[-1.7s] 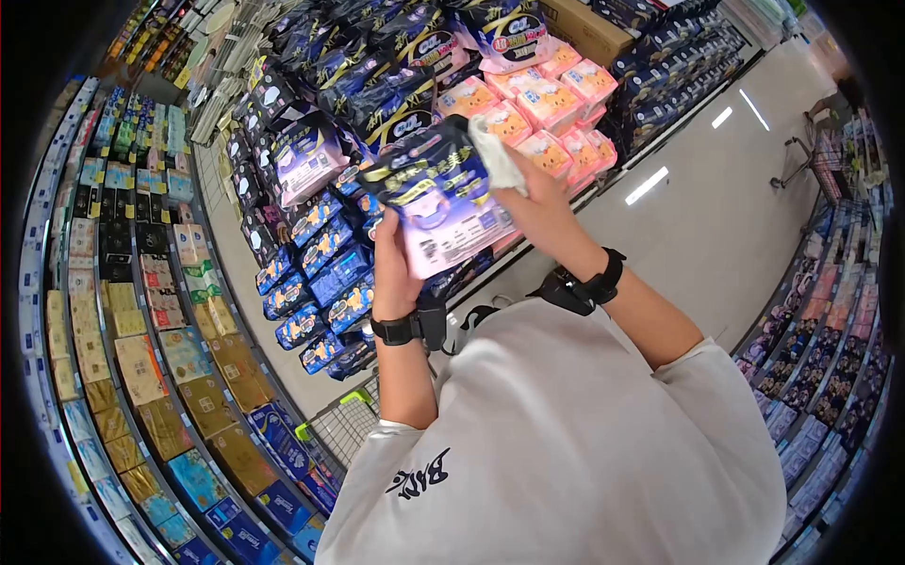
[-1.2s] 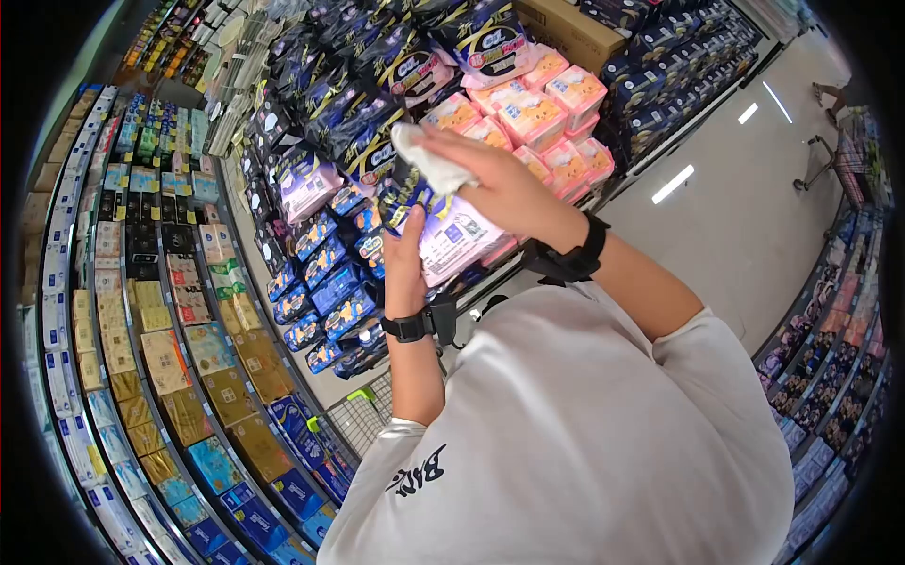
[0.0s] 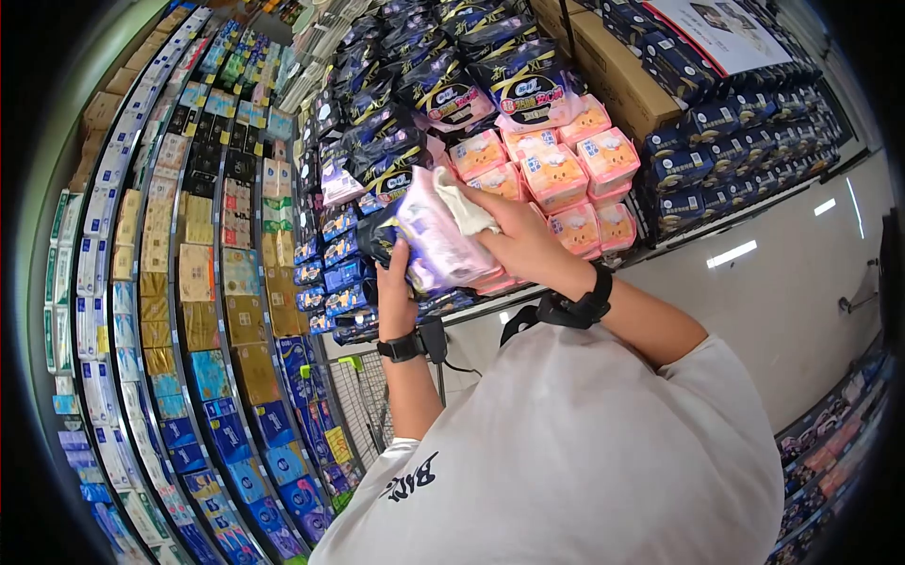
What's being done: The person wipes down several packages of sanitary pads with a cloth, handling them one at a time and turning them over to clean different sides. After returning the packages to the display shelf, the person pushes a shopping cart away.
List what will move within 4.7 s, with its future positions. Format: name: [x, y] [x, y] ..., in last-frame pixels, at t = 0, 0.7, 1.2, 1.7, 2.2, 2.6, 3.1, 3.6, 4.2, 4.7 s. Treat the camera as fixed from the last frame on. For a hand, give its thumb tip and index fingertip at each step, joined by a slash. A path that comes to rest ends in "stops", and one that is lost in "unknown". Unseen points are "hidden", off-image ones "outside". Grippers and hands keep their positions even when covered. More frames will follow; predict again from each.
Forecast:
white cleaning cloth: [462, 205] [458, 223] [514, 191] [557, 167] [512, 104] [486, 150] [475, 158] [572, 108] [577, 117] [583, 187]
black and pink sanitary pad pack: [428, 233] [432, 219] [470, 232] [505, 210] [451, 111] [454, 115] [455, 118] [460, 125] stops
black and pink sanitary pad pack: [529, 92] [529, 92] [529, 92] [529, 92] [529, 92] [529, 92] [529, 92] [534, 87] [555, 83] [498, 168]
left hand: [400, 242]/[404, 229] [401, 225]/[421, 208] [458, 240]/[426, 175] [472, 210]/[443, 175] [442, 122]/[411, 99] [446, 127]/[438, 80] [458, 133]/[453, 84] [507, 89]/[491, 46] [551, 91]/[538, 45] [500, 197]/[472, 163]
right hand: [476, 230]/[454, 181] [498, 227]/[439, 199] [517, 203]/[486, 216] [547, 191]/[546, 155] [515, 126]/[510, 97] [510, 162]/[481, 136] [499, 161]/[476, 138] [583, 122]/[573, 95] [583, 129]/[575, 106] [595, 189]/[581, 170]

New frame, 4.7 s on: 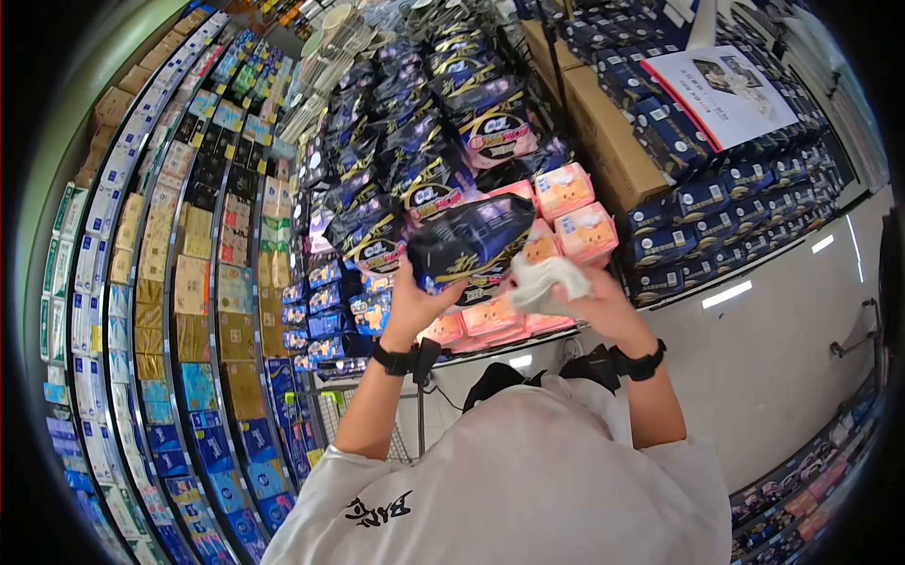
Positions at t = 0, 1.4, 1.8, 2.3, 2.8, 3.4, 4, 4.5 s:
white cleaning cloth: [546, 282] [299, 402] [307, 353] [320, 395] [294, 381] [280, 381] [285, 426] [273, 381]
black and pink sanitary pad pack: [471, 246] [310, 404] [301, 407] [287, 394] [267, 399] [294, 398] [289, 387] [284, 396]
left hand: [464, 285]/[441, 247] [334, 407]/[317, 392] [309, 408]/[313, 395] [285, 387]/[298, 374] [266, 403]/[280, 373] [297, 388]/[306, 372] [291, 392]/[297, 372] [280, 392]/[284, 368]
right hand: [556, 287]/[547, 263] [314, 400]/[290, 394] [325, 368]/[297, 350] [338, 394]/[303, 381] [318, 387]/[279, 375] [306, 392]/[271, 379] [297, 422]/[273, 423] [290, 381]/[263, 379]

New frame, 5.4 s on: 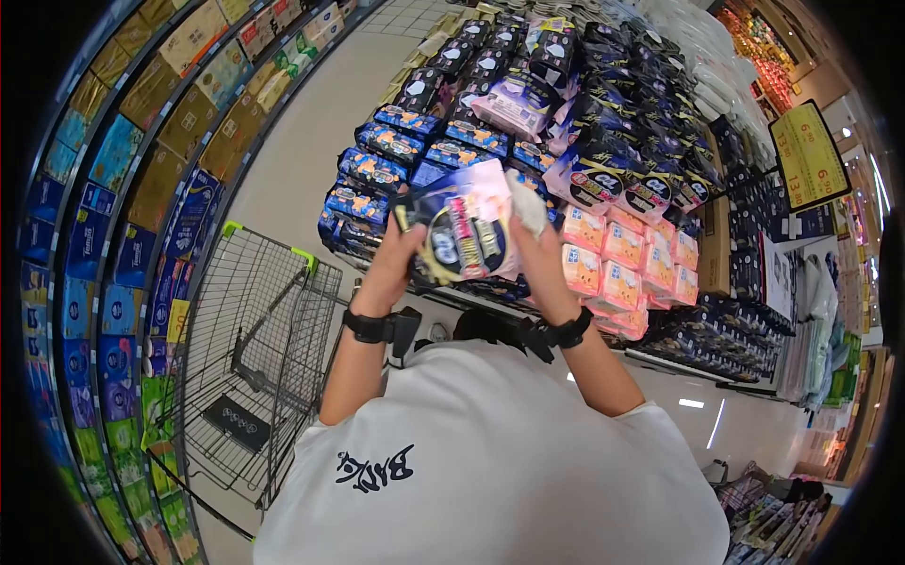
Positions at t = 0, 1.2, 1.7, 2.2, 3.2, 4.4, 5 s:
white cleaning cloth: [527, 205] [499, 223] [511, 222] [544, 188] [519, 255] [505, 274] [470, 287]
black and pink sanitary pad pack: [461, 226] [434, 208] [446, 246] [455, 250] [429, 244] [463, 253] [445, 233]
left hand: [421, 222]/[412, 191] [397, 214]/[411, 205] [425, 249]/[427, 228] [432, 236]/[447, 230] [393, 220]/[417, 214] [454, 280]/[466, 245] [423, 266]/[446, 227]
right hand: [512, 224]/[508, 203] [503, 243]/[504, 195] [509, 250]/[512, 205] [542, 218]/[552, 174] [522, 268]/[509, 246] [518, 277]/[498, 237] [482, 299]/[459, 266]

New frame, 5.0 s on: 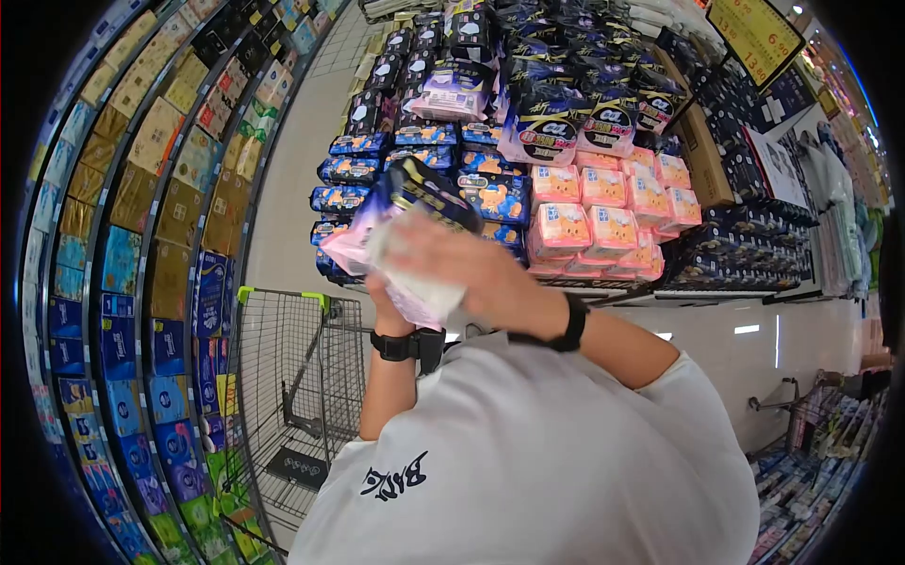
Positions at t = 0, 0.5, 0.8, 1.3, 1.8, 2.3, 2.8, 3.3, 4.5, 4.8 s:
white cleaning cloth: [414, 268] [400, 274] [417, 261] [412, 255] [504, 202] [589, 216] [652, 230] [714, 209] [671, 134] [669, 137]
black and pink sanitary pad pack: [400, 230] [397, 220] [393, 228] [411, 223] [398, 218] [536, 217] [581, 209] [661, 184] [644, 124] [657, 130]
left hand: [382, 266]/[406, 226] [337, 270]/[383, 217] [353, 263]/[395, 222] [362, 231]/[401, 205] [391, 242]/[380, 198] [487, 201]/[460, 152] [583, 190]/[567, 159] [680, 177]/[677, 143] [667, 114]/[673, 91] [673, 164]/[674, 148]
right hand: [434, 277]/[393, 252] [428, 282]/[388, 264] [431, 280]/[397, 262] [440, 264]/[408, 254] [509, 220]/[495, 184] [568, 222]/[538, 214] [653, 227]/[642, 215] [702, 210]/[707, 189] [670, 151]/[675, 125] [669, 152]/[674, 123]

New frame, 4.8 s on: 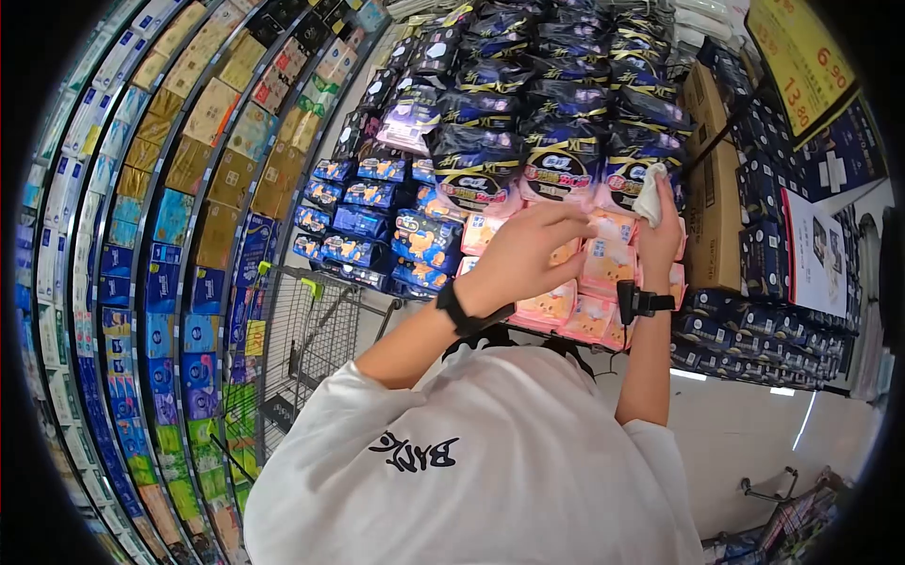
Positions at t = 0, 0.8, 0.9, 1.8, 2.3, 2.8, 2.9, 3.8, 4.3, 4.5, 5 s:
white cleaning cloth: [651, 194] [591, 296] [576, 321] [554, 329] [587, 373] [654, 418] [663, 423] [689, 462] [676, 458] [672, 456] [633, 452]
small pink cartoon pad pack: [368, 310] [423, 268] [429, 273] [478, 305] [548, 420] [591, 434] [600, 438] [642, 501] [637, 520] [630, 517] [585, 531]
left hand: [580, 254]/[590, 232] [437, 297]/[449, 263] [446, 304]/[457, 266] [473, 314]/[485, 279] [524, 396]/[538, 352] [570, 405]/[582, 330] [577, 406]/[591, 353] [600, 465]/[654, 432] [592, 489]/[653, 462] [588, 484]/[647, 460] [557, 506]/[611, 503]
right hand: [648, 213]/[659, 175] [581, 320]/[601, 290] [567, 338]/[588, 313] [554, 349]/[565, 323] [576, 391]/[583, 353] [674, 429]/[663, 397] [685, 434]/[676, 402] [705, 473]/[708, 442] [693, 471]/[688, 443] [697, 468]/[689, 440] [665, 450]/[654, 423]

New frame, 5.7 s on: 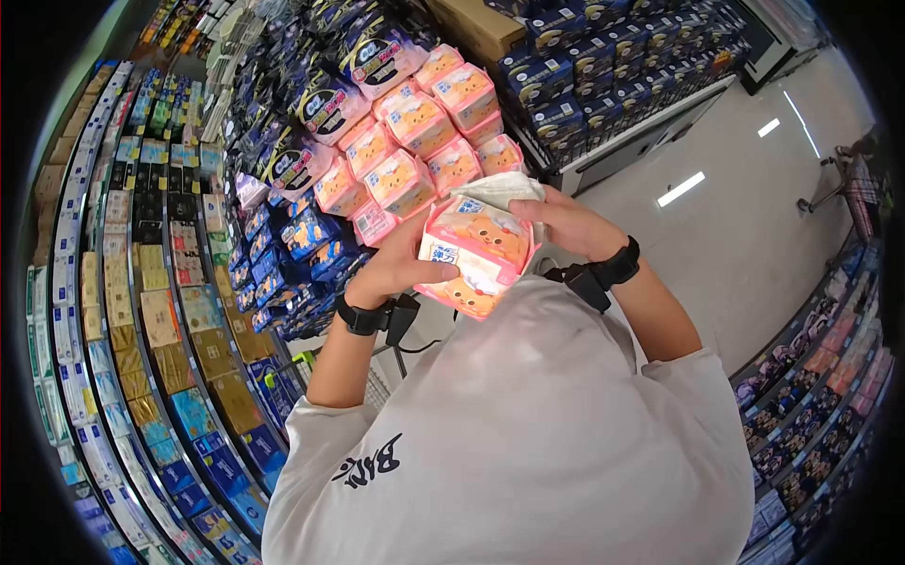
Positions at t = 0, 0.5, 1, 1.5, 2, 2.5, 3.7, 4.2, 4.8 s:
white cleaning cloth: [502, 191] [428, 200] [374, 254] [407, 211] [400, 209] [326, 287] [241, 332] [231, 292] [257, 251]
small pink cartoon pad pack: [474, 254] [422, 228] [390, 226] [376, 241] [382, 251] [331, 273] [272, 339] [243, 306] [245, 286]
left hand: [457, 275]/[456, 200] [442, 250]/[395, 196] [413, 255]/[356, 220] [404, 261]/[342, 227] [372, 259]/[342, 221] [365, 286]/[315, 256] [252, 342]/[263, 317] [231, 323]/[240, 297] [225, 309]/[241, 281]
right hand: [510, 203]/[489, 194] [443, 218]/[418, 185] [403, 267]/[356, 253] [421, 221]/[385, 206] [412, 227]/[380, 195] [352, 288]/[310, 274] [257, 329]/[224, 331] [245, 302]/[222, 294] [262, 264]/[246, 237]

